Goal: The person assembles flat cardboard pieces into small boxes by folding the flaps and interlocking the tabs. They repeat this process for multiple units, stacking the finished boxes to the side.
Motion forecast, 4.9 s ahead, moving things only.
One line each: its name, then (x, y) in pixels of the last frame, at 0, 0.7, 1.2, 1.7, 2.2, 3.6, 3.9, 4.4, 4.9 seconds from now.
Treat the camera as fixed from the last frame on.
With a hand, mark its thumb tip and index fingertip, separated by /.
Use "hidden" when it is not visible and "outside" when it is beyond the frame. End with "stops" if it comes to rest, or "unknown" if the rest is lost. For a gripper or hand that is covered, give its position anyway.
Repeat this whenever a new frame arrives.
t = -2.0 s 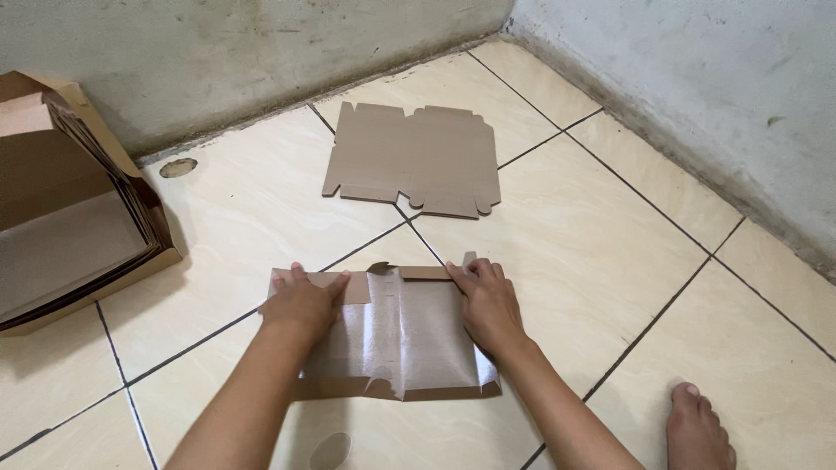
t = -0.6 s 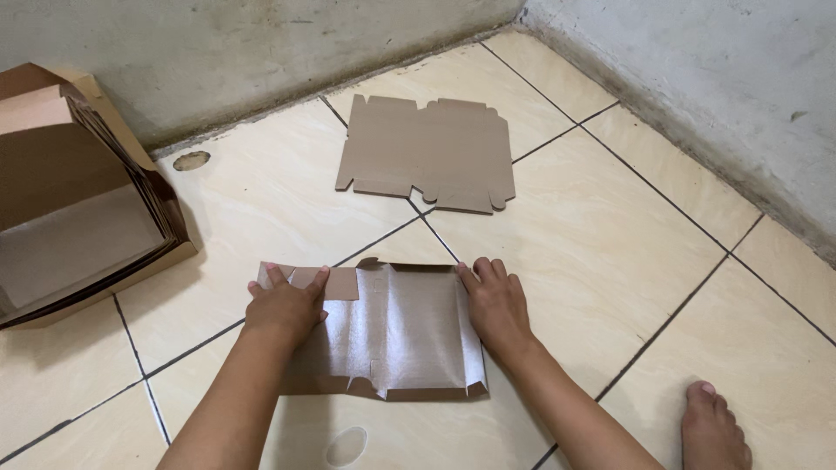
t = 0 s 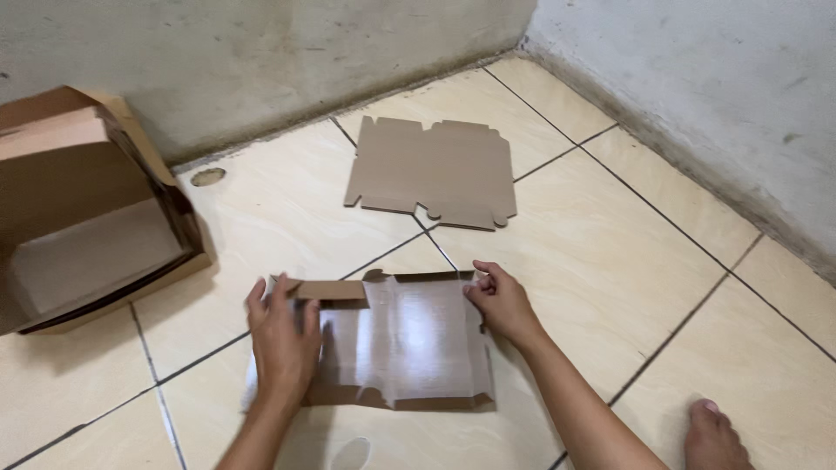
brown foldable cardboard box: (376, 339) (394, 316) (412, 297) (400, 272) (406, 274) (413, 277) (403, 264) (329, 279) (403, 270)
left hand: (314, 298)/(281, 272) (356, 241)/(354, 228) (410, 211)/(430, 196) (396, 208)/(407, 213) (400, 198)/(412, 217) (401, 189)/(409, 200) (394, 189)/(397, 200) (438, 228)/(432, 234) (402, 226)/(380, 195)
right hand: (467, 291)/(476, 266) (463, 221)/(460, 209) (420, 186)/(408, 131) (429, 178)/(441, 179) (428, 197)/(443, 192) (420, 190)/(432, 176) (419, 200)/(424, 187) (460, 205)/(467, 204) (431, 182)/(418, 156)

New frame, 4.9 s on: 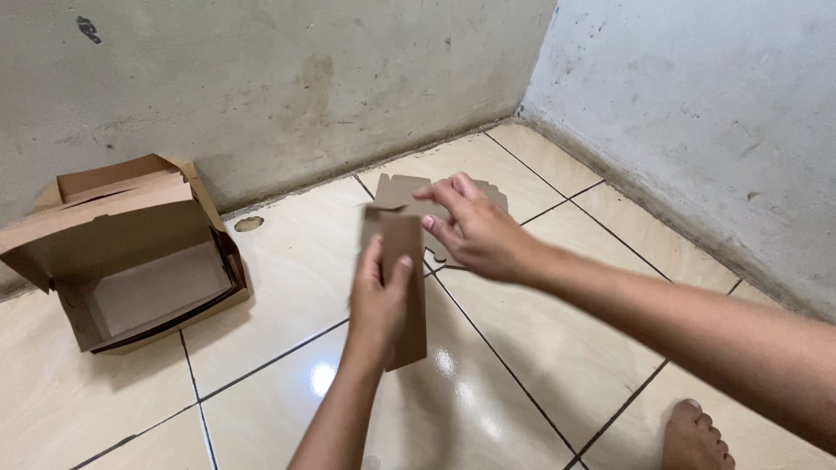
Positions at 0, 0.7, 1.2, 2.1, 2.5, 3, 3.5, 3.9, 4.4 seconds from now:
brown foldable cardboard box: (408, 294) (414, 272) (396, 272) (350, 293) (358, 290) (356, 298) (349, 315) (349, 331) (393, 281)
left hand: (407, 258)/(390, 236) (404, 321)/(413, 310) (389, 289)/(400, 293) (398, 294)/(403, 290) (404, 293)/(416, 303) (405, 291)/(423, 297) (394, 278)/(408, 277) (413, 276)/(423, 278) (412, 296)/(403, 281)
right hand: (429, 225)/(419, 207) (431, 275)/(420, 252) (422, 311)/(423, 297) (434, 310)/(432, 302) (435, 296)/(449, 295) (427, 288)/(441, 285) (435, 294)/(431, 264) (449, 284)/(442, 269) (432, 275)/(414, 267)

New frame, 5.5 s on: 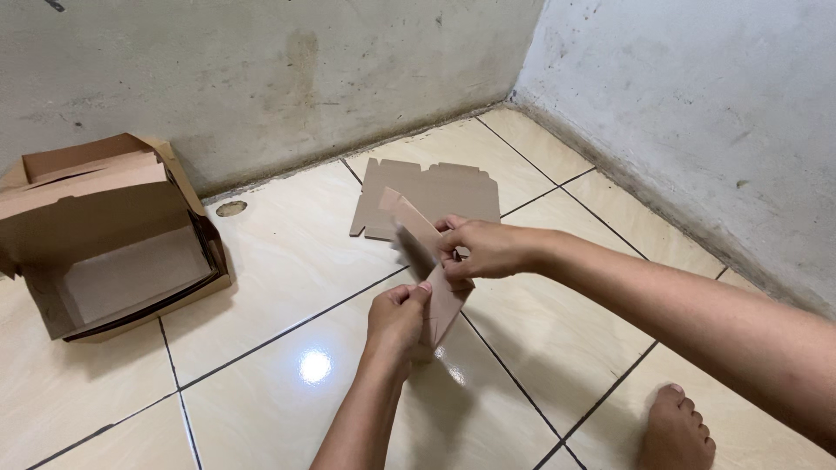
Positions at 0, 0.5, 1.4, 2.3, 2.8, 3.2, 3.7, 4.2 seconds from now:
brown foldable cardboard box: (431, 268) (423, 266) (418, 275) (373, 213) (444, 255) (421, 233) (416, 274) (385, 273)
left hand: (426, 281)/(434, 297) (418, 277)/(429, 286) (411, 279)/(420, 286) (340, 251)/(347, 241) (436, 292)/(375, 227) (409, 252)/(415, 258) (396, 240)/(395, 236) (377, 226)/(393, 242)
right hand: (451, 276)/(465, 273) (435, 270)/(444, 267) (431, 275)/(439, 277) (434, 249)/(439, 244) (464, 200)/(460, 196) (449, 214)/(459, 205) (437, 248)/(419, 217) (440, 253)/(413, 256)

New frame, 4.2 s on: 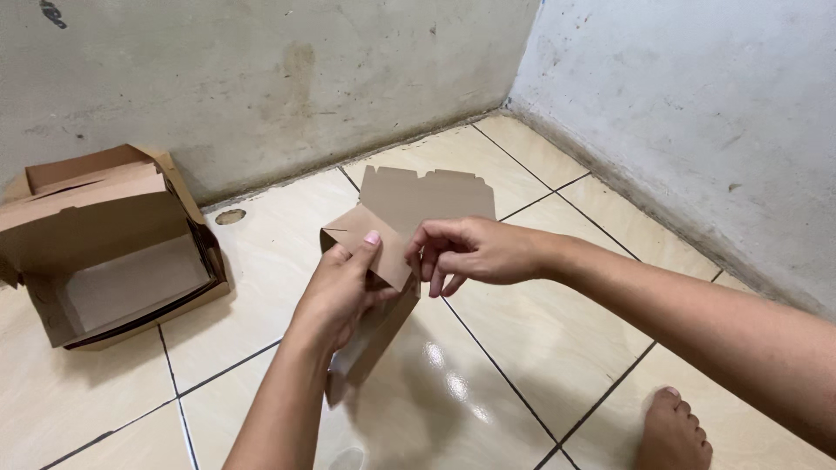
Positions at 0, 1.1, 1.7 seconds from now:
brown foldable cardboard box: (381, 281) (391, 257) (456, 305)
left hand: (373, 235)/(390, 251) (405, 243)/(411, 244) (402, 233)/(372, 201)
right hand: (435, 261)/(408, 264) (414, 267)/(417, 204) (473, 221)/(443, 196)

